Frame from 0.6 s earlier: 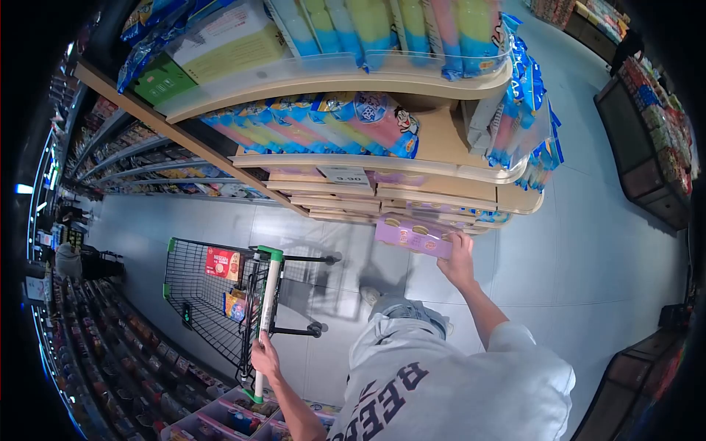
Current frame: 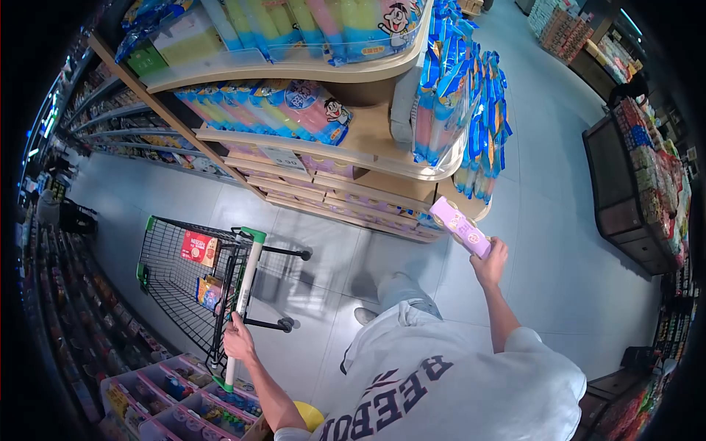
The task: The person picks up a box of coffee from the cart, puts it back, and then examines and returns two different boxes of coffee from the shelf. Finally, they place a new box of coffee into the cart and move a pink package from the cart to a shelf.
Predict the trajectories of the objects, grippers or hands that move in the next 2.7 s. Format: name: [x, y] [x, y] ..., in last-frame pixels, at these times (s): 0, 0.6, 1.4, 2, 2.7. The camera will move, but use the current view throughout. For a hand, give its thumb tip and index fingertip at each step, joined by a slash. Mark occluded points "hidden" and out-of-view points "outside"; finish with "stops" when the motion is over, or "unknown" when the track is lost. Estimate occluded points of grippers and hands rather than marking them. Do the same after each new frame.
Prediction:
pink rectangular package: [460, 227] [460, 197] hidden hidden [376, 207]
black wire shopping cart with green trim: [204, 284] [264, 300] [302, 312] [294, 309] [264, 345]
left hand: [234, 313]/[236, 326] [308, 338]/[309, 349] [364, 350]/[364, 362] [362, 350]/[362, 362] [331, 389]/[321, 391]
right hand: [476, 258]/[492, 238] [474, 212]/[484, 193] [419, 186]/[420, 174] [419, 187]/[420, 174] [377, 246]/[381, 232]

